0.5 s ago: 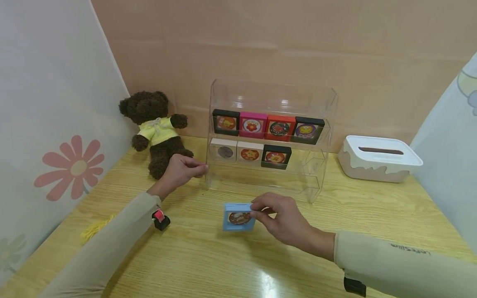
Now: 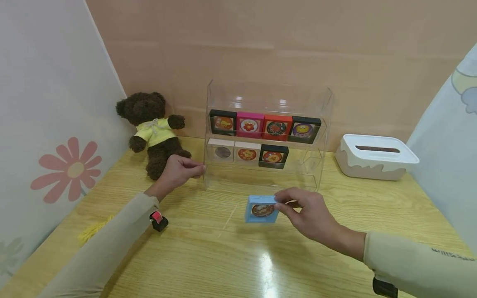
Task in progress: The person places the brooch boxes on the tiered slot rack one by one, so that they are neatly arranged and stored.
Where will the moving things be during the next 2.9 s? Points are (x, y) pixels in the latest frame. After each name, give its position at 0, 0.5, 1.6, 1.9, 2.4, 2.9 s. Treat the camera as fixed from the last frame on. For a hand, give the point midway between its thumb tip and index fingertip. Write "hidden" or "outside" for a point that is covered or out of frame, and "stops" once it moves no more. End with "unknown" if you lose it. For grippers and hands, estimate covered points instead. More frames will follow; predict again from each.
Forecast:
light blue brooch box: (262, 209) (283, 196) (311, 151) (311, 145) (306, 149) (301, 154)
right hand: (279, 207) (301, 193) (334, 147) (334, 141) (325, 144) (318, 150)

